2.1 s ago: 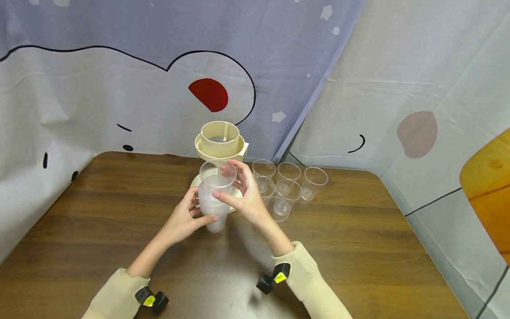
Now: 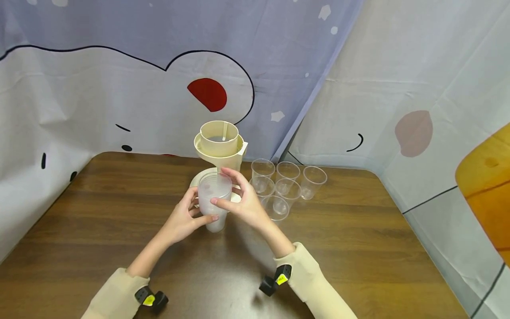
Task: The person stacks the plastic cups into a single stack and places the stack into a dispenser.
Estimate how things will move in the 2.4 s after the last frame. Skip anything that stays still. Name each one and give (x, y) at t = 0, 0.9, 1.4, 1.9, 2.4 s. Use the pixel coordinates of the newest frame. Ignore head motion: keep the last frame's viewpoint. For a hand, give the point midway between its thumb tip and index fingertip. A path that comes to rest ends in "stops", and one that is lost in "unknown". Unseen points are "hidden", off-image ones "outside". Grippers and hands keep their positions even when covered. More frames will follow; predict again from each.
right hand: (219, 183) (219, 185) (219, 185) (229, 185) (251, 186)

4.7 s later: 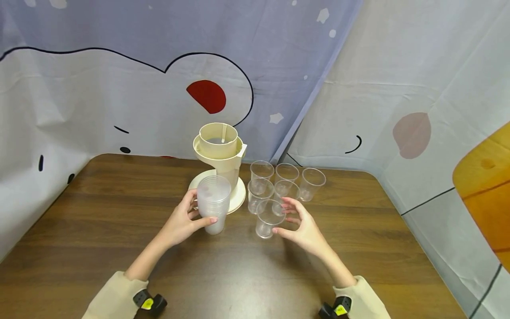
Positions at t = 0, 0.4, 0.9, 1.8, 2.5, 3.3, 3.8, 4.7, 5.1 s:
clear plastic cup: (269, 218) (268, 219) (268, 218) (261, 207) (254, 199) (247, 187) (242, 180) (230, 168) (226, 167)
right hand: (277, 212) (272, 213) (269, 213) (263, 201) (255, 191) (248, 177) (243, 170) (233, 157) (229, 158)

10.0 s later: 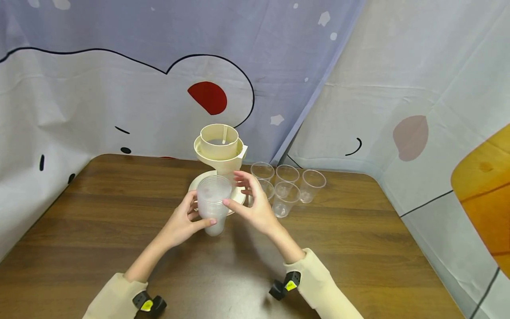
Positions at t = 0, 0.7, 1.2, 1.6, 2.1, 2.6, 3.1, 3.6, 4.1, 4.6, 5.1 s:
right hand: (230, 185) (258, 185) (279, 186) (291, 188) (294, 192) (294, 195) (292, 196) stops

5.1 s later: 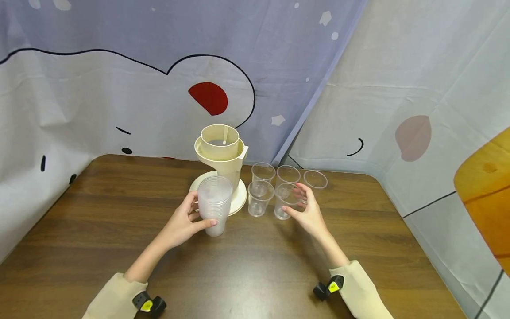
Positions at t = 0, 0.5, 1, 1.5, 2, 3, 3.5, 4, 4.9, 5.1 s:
clear plastic cup: (286, 201) (293, 204) (296, 203) (299, 199) (298, 194) (286, 187) (278, 182) (271, 176) (259, 174) (256, 173)
right hand: (289, 195) (294, 198) (298, 197) (302, 192) (299, 189) (288, 182) (281, 178) (273, 172) (260, 170) (258, 170)

